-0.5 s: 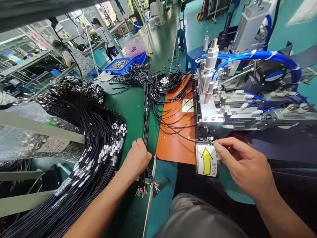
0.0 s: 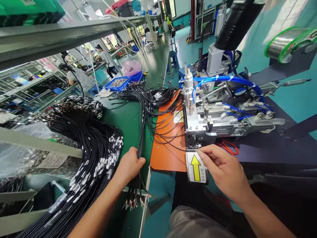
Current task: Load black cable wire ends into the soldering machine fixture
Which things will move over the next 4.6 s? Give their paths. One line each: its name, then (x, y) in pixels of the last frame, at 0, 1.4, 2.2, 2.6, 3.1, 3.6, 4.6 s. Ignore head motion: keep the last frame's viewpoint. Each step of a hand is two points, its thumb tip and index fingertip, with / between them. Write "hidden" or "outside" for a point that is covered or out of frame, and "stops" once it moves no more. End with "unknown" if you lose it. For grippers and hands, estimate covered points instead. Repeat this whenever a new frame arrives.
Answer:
bundle of black cables with stripped ends: (142, 132) (149, 127) stops
left hand: (140, 158)/(140, 155) (194, 150)/(193, 155) (194, 150)/(195, 155) (190, 147)/(196, 146) stops
right hand: (201, 154)/(198, 155) (200, 146)/(196, 148) (203, 143)/(203, 149) (202, 141)/(204, 148) stops

